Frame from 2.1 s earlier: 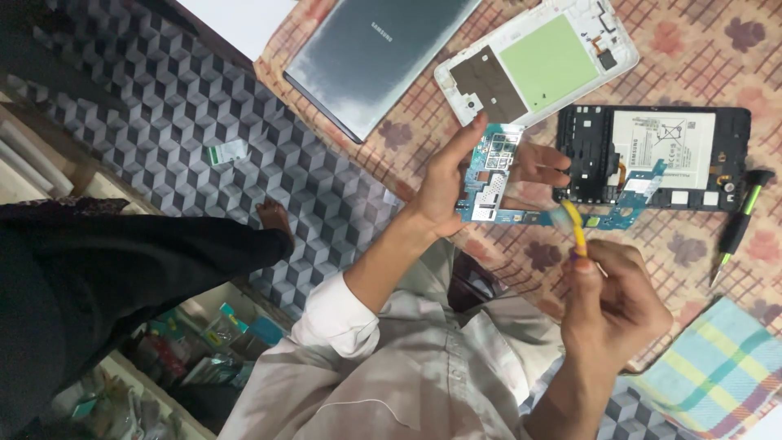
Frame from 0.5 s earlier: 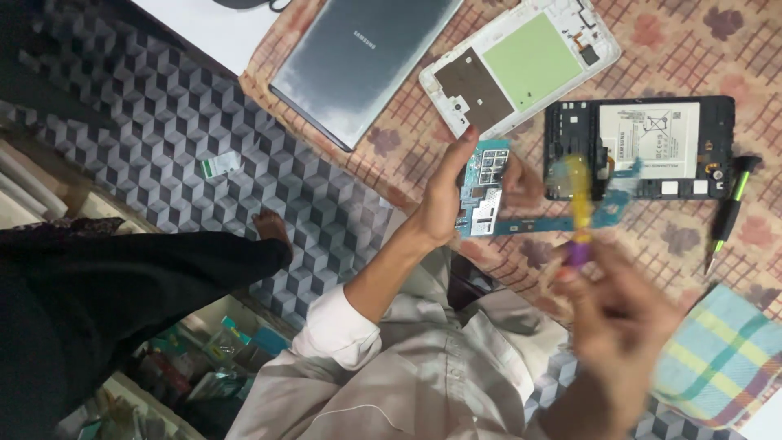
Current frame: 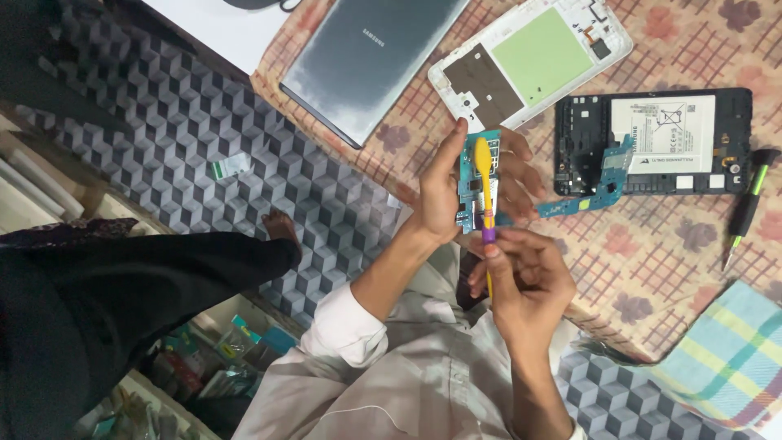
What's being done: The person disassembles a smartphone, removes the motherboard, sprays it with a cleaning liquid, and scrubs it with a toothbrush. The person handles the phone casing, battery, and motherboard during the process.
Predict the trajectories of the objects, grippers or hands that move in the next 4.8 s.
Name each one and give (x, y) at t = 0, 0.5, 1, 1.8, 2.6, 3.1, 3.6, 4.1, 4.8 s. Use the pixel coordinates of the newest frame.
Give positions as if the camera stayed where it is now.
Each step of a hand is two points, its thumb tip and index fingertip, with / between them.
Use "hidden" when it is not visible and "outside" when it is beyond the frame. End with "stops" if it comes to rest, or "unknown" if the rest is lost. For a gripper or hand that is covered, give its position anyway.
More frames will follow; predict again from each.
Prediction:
blue motherboard: (478, 199) (488, 209) (483, 208) (479, 207) (487, 216) (488, 206) (484, 214) stops
yellow and purple toothbrush: (489, 220) (484, 243) (497, 218) (494, 231) (490, 254) (488, 228) (486, 249) (499, 232) (504, 238)
left hand: (455, 120)/(522, 157) (460, 132)/(516, 177) (417, 149)/(521, 176) (457, 129)/(514, 181) (464, 125)/(515, 188) (467, 122)/(510, 178) (466, 120)/(514, 177) (466, 125)/(518, 184) (437, 135)/(529, 187)
right hand: (495, 251)/(505, 236) (493, 252)/(536, 256) (498, 253)/(537, 256) (496, 262)/(533, 263) (496, 261)/(532, 260) (493, 261)/(527, 262) (492, 260)/(530, 257) (499, 262)/(548, 253) (505, 264)/(551, 259)

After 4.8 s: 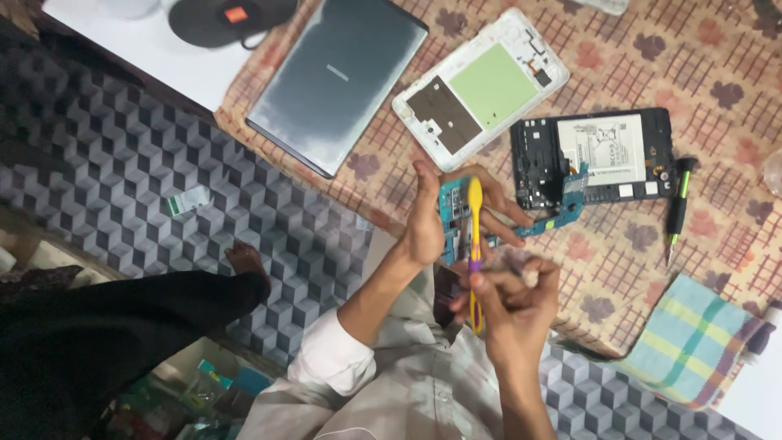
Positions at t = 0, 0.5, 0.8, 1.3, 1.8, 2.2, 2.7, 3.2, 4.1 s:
blue motherboard: (462, 232) (464, 236) (465, 235) (469, 234) (474, 244) (471, 241) (479, 246) (504, 266) (504, 270)
yellow and purple toothbrush: (475, 254) (459, 269) (455, 286) (460, 287) (475, 312) (476, 311) (480, 327) (492, 310) (502, 307)
left hand: (410, 164)/(495, 207) (391, 172)/(484, 208) (390, 166)/(478, 204) (397, 151)/(470, 207) (436, 169)/(478, 221) (409, 204)/(473, 226) (422, 192)/(479, 231) (439, 170)/(508, 241) (449, 181)/(506, 243)
right hand: (478, 278)/(519, 271) (461, 282)/(500, 274) (459, 295)/(499, 286) (469, 304)/(507, 300) (484, 324)/(524, 323) (480, 328)/(520, 331) (485, 336)/(521, 337) (498, 330)/(532, 323) (512, 325)/(539, 299)

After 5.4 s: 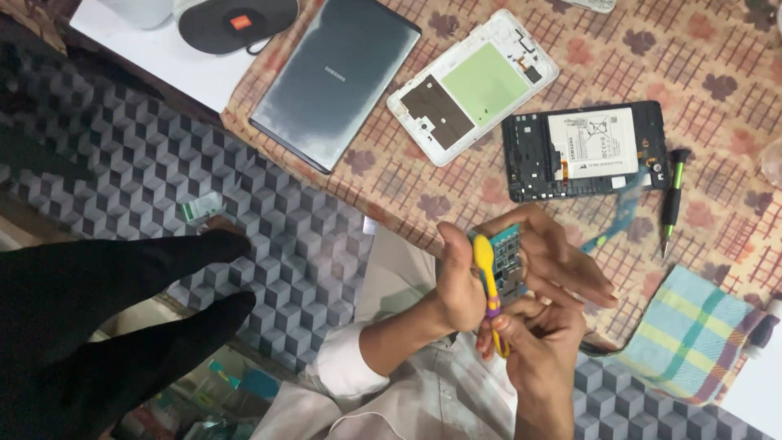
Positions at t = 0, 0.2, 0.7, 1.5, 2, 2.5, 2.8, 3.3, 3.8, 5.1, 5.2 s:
blue motherboard: (506, 274) (490, 277) (489, 283) (484, 277) (412, 274) (414, 282) (420, 284) (475, 278) (477, 279) (466, 308) (468, 312)
yellow and purple toothbrush: (492, 302) (506, 312) (502, 307) (494, 320) (437, 296) (440, 303) (447, 306) (476, 304) (489, 320) (526, 324) (530, 326)
left hand: (425, 221)/(542, 258) (435, 231)/(536, 254) (436, 218)/(548, 264) (433, 203)/(529, 259) (351, 201)/(403, 243) (353, 206)/(401, 246) (361, 205)/(408, 245) (423, 200)/(466, 247) (419, 208)/(520, 255) (466, 214)/(522, 300) (471, 222)/(524, 309)
right hand: (502, 323)/(518, 285) (513, 321)/(544, 282) (514, 322)/(555, 331) (502, 331)/(545, 321) (567, 342)/(540, 287) (584, 370)/(521, 303) (565, 359)/(522, 323) (470, 336)/(494, 310) (488, 338)/(502, 323) (551, 335)/(575, 342) (558, 337)/(581, 344)

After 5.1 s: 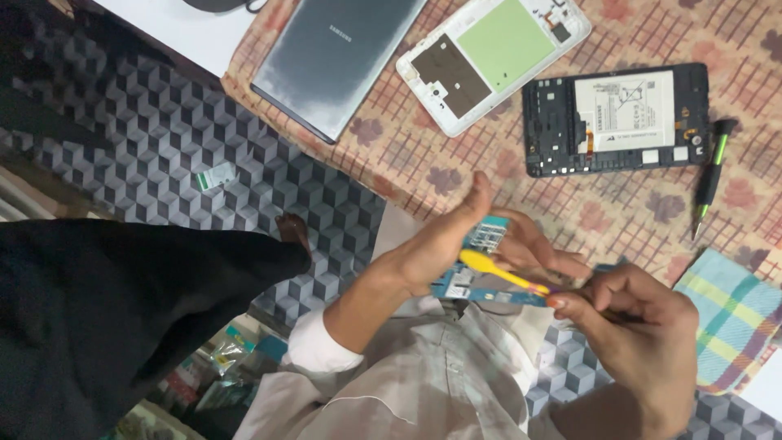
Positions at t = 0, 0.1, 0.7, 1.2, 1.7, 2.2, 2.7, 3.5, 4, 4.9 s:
blue motherboard: (470, 274) (472, 279) (470, 282) (474, 282) (477, 286) (478, 293) (476, 293) (477, 244) (489, 248) (482, 256)
yellow and purple toothbrush: (540, 290) (545, 292) (565, 294) (565, 290) (564, 289) (562, 292) (562, 296) (516, 275) (499, 272) (499, 288)
left hand: (471, 170)/(534, 265) (477, 178)/(535, 275) (478, 182)/(531, 288) (474, 181)/(547, 282) (466, 188)/(538, 284) (467, 199)/(558, 290) (468, 200)/(555, 279) (400, 162)/(507, 203) (449, 154)/(485, 223) (437, 160)/(493, 237)
right hand: (568, 301)/(595, 309) (576, 304)/(600, 312) (587, 303)/(614, 301) (585, 297)/(612, 278) (591, 296)/(619, 278) (592, 299)/(622, 283) (593, 302)/(624, 282) (532, 286)/(555, 300) (513, 289)/(534, 307) (515, 299)/(537, 317)

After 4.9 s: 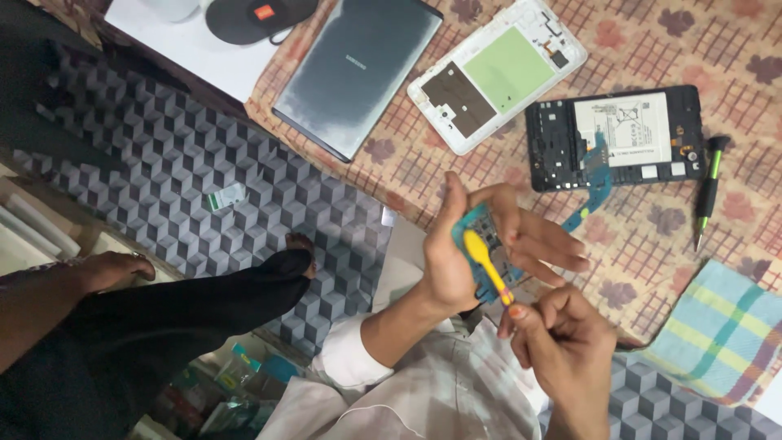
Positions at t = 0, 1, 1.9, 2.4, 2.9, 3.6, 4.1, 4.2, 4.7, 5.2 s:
blue motherboard: (491, 262) (451, 303) (473, 300) (508, 253) (511, 221) (509, 208) (512, 189) (519, 189) (509, 213) (505, 224)
yellow and purple toothbrush: (506, 296) (498, 328) (521, 314) (538, 288) (544, 252) (536, 254) (505, 279) (510, 268) (537, 244) (518, 250)
left hand: (448, 173)/(501, 244) (384, 211)/(474, 283) (404, 207)/(477, 280) (439, 159)/(514, 233) (453, 153)/(567, 152) (423, 143)/(546, 159) (421, 196)/(514, 194) (428, 201)/(518, 200) (432, 129)/(568, 129) (416, 119)/(591, 166)
right hand: (522, 306)/(543, 323) (510, 336)/(534, 358) (540, 329)/(567, 354) (557, 297)/(582, 317) (559, 272)/(584, 285) (549, 274)/(575, 275) (514, 289)/(534, 282) (514, 293)/(533, 286) (550, 265)/(578, 256) (531, 266)/(559, 259)

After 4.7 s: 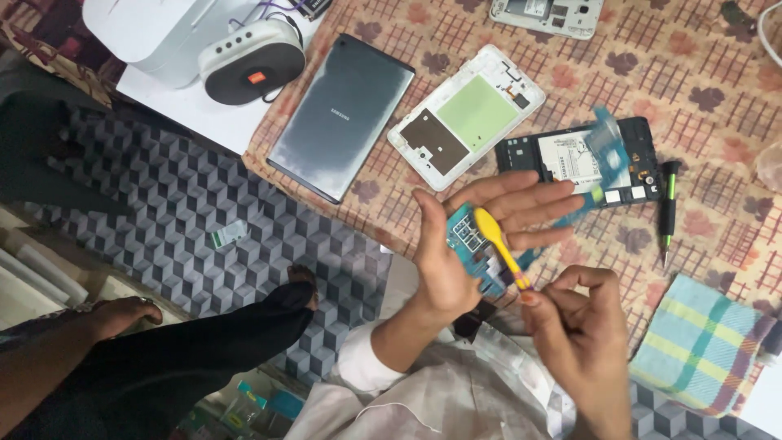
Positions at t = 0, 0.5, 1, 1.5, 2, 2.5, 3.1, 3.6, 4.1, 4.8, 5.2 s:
blue motherboard: (487, 259) (485, 268) (485, 270) (475, 270) (483, 275) (472, 263) (442, 257) (458, 273) (463, 291) (483, 285) (484, 285)
yellow and purple toothbrush: (522, 281) (505, 287) (506, 286) (505, 284) (496, 288) (487, 301) (488, 323) (487, 306) (488, 324) (495, 309) (489, 316)
left hand: (417, 190)/(532, 186) (403, 182)/(555, 216) (410, 183)/(545, 230) (409, 178)/(529, 242) (409, 177)/(535, 192) (376, 184)/(505, 211) (352, 228)/(452, 188) (350, 233)/(485, 227) (383, 216)/(505, 251) (480, 221)/(525, 219) (464, 200)/(514, 223)
right hand: (534, 301)/(559, 291) (518, 302)/(542, 295) (519, 300)/(548, 301) (515, 301)/(541, 299) (509, 310)/(529, 307) (500, 320)/(515, 316) (495, 329)/(508, 323) (499, 322)/(517, 313) (500, 332)/(525, 329) (502, 327)/(510, 313) (497, 321)/(519, 329)

